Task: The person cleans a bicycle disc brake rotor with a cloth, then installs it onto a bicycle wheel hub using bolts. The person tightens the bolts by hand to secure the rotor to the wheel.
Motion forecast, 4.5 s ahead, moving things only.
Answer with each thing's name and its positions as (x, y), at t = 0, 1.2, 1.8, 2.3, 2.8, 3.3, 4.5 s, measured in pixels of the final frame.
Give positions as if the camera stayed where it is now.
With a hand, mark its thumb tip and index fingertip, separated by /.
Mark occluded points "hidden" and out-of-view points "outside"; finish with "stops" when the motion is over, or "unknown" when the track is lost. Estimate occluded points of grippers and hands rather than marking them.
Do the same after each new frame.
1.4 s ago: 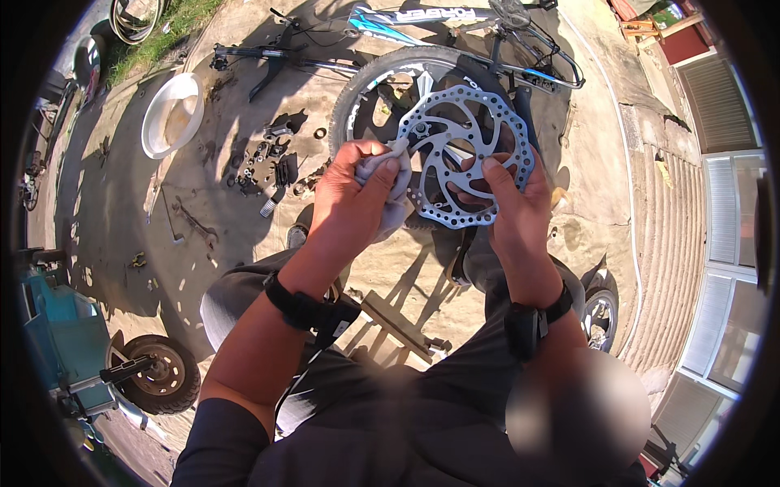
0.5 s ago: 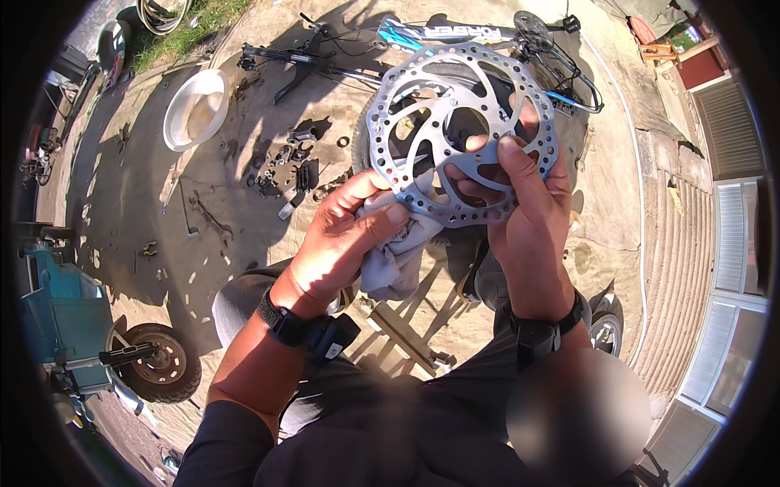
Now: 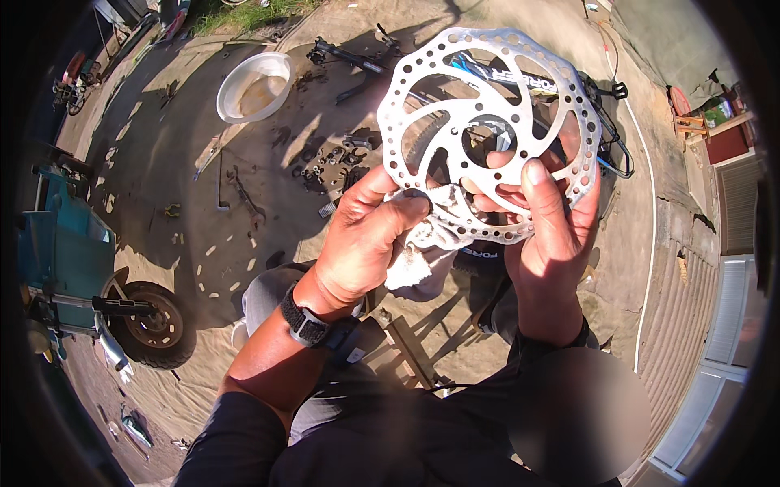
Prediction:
silver disc brake rotor: (489, 136) (484, 180) (508, 162) (469, 191) (473, 179) (461, 187) (525, 237)
white cleaning cloth: (424, 250) (397, 251) (377, 187) (413, 199) (438, 287) (487, 254) hidden
left hand: (417, 207)/(437, 166) (388, 192)/(417, 165) (330, 151)/(359, 127) (424, 174)/(418, 148) (457, 252)/(468, 228) (494, 258)/(513, 239) (467, 271)/(459, 259)
right hand: (532, 165)/(541, 115) (523, 198)/(567, 132) (592, 173)/(540, 126) (541, 187)/(465, 154) (550, 173)/(481, 152) (541, 179)/(459, 175) (567, 228)/(542, 214)

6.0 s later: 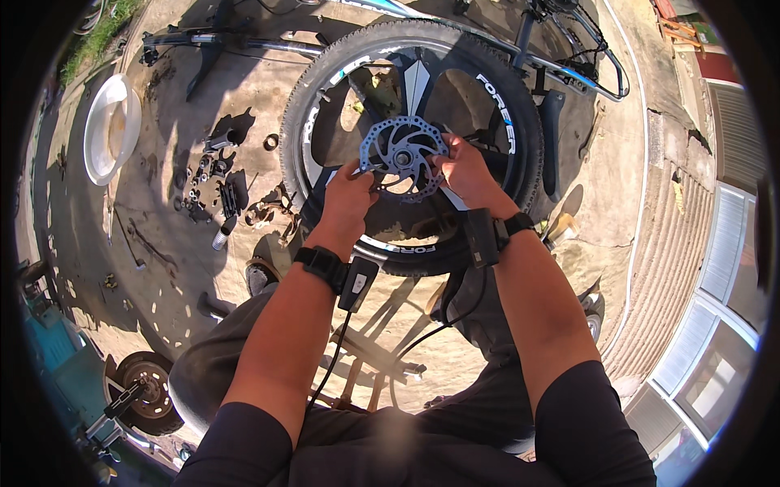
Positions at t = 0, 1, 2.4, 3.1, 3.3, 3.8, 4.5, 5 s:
thin metal hex key: (447, 130) (447, 130) (449, 134) (442, 159) (439, 168) (430, 199) (441, 207) (427, 210)
left hand: (370, 174)/(369, 160) (373, 174)/(367, 160) (329, 163)/(313, 151) (198, 191)/(198, 188) (223, 233)/(224, 228) (244, 252)/(244, 246) (235, 263)/(232, 247) (225, 202)/(224, 186)
right hand: (432, 158)/(429, 141) (431, 156)/(428, 142) (443, 147)/(444, 141) (543, 123)/(538, 104) (539, 142)/(535, 118) (452, 227)/(444, 196) (459, 241)/(452, 207) (436, 238)/(435, 204)

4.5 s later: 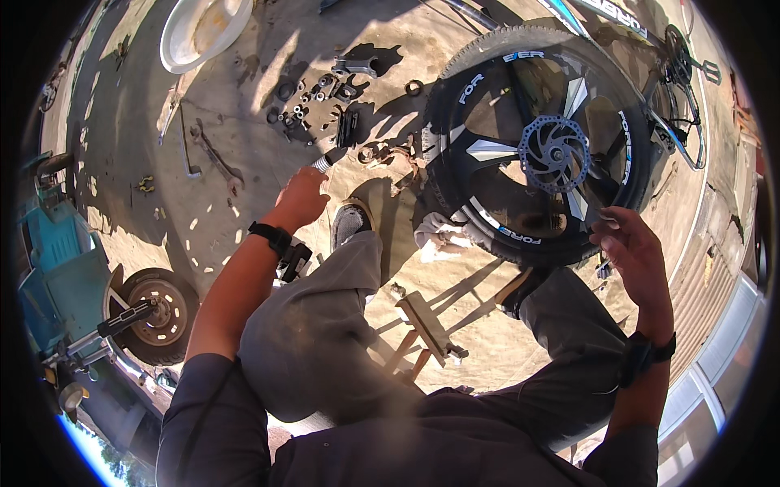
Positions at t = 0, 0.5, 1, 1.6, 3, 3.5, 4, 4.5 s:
grey metal handlebar stem: (357, 66) (357, 66) (358, 66) (386, 68) stops
left hand: (325, 197)/(325, 180) (338, 129)/(339, 113) (337, 93)/(343, 85) (320, 100)/(327, 93) (345, 158)/(342, 153) (320, 145)/(316, 143) (322, 141)/(323, 137) (333, 152)/(334, 148)
right hand: (605, 241)/(603, 213) (599, 233)/(596, 205) (611, 231)/(608, 205) (619, 219)/(615, 196) (611, 221)/(606, 197) (609, 217)/(605, 194) (605, 213)/(601, 191) (589, 213)/(585, 192)

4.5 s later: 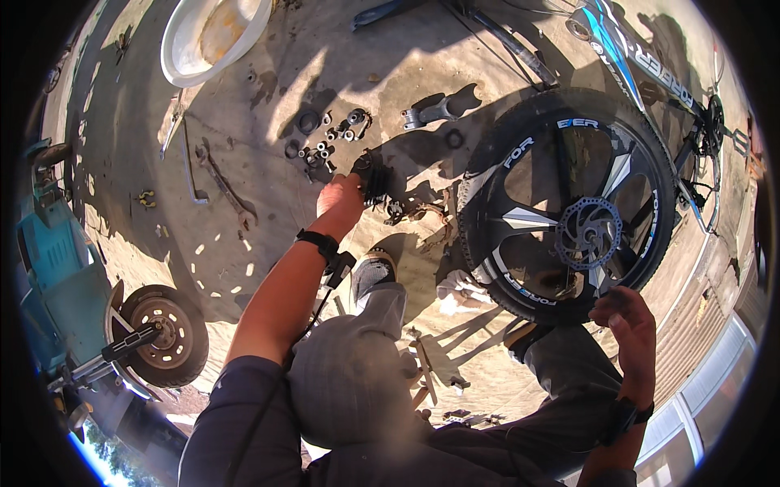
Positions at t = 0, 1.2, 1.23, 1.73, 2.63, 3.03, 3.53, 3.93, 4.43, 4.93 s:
small dark rotor bolts: hidden hidden hidden (304, 190) hidden hidden (306, 151) (283, 159) (247, 173) (274, 205)
left hand: (356, 192)/(356, 186) (339, 188)/(329, 187) (339, 188)/(329, 187) (302, 173)/(304, 171) (329, 135)/(324, 137) (329, 134)/(324, 135) (303, 152)/(305, 151) (322, 158)/(316, 156) (237, 162)/(241, 159) (268, 213)/(306, 164)
right hand: (611, 316)/(611, 287) (559, 316)/(553, 288) (559, 315)/(553, 288) (558, 313)/(551, 284) (568, 311)/(560, 283) (569, 314)/(561, 285) (564, 311)/(555, 282) (571, 312)/(561, 283) (581, 328)/(575, 293) (616, 420)/(610, 371)

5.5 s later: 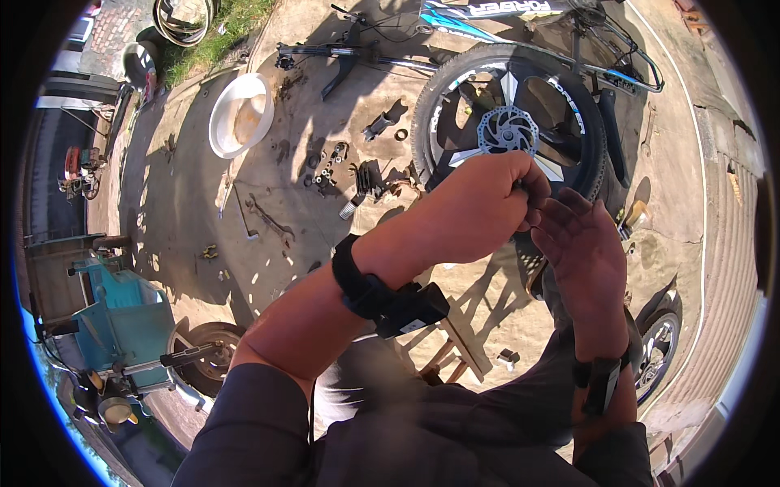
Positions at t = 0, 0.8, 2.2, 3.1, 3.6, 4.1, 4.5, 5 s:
small dark rotor bolts: (528, 205) hidden (578, 210) hidden hidden hidden hidden hidden
single small dark bolt: hidden hidden (462, 320) (475, 160) (483, 147) (489, 143) (496, 134) (482, 141)
left hand: (526, 205)/(538, 200) (493, 350)/(510, 336) (461, 329)/(465, 320) (478, 163)/(474, 158) (483, 147)/(479, 143) (486, 142)/(481, 138) (493, 133)/(491, 131) (482, 138)/(477, 135)
right hand: (602, 205)/(561, 192) (522, 303)/(492, 307) (584, 175)/(574, 179) (686, 214)/(664, 209) (704, 183)/(684, 186) (699, 166)/(680, 172) (699, 169)/(680, 175) (658, 158)/(643, 165)

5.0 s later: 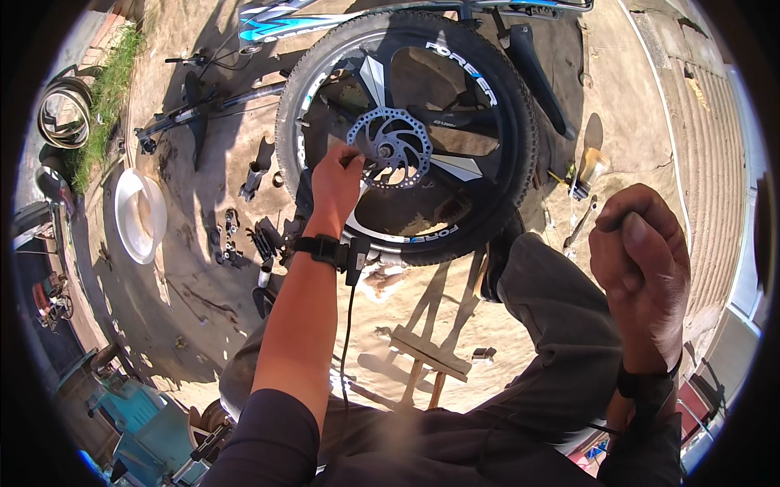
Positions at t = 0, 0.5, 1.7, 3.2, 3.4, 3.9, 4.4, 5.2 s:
single small dark bolt: (364, 159) (376, 165) (382, 164) stops
left hand: (362, 158)/(357, 153) (373, 169)/(368, 162) (376, 165)/(371, 161) stops
right hand: (634, 207)/(601, 213) (429, 164)/(439, 165) (422, 153)/(429, 168) stops

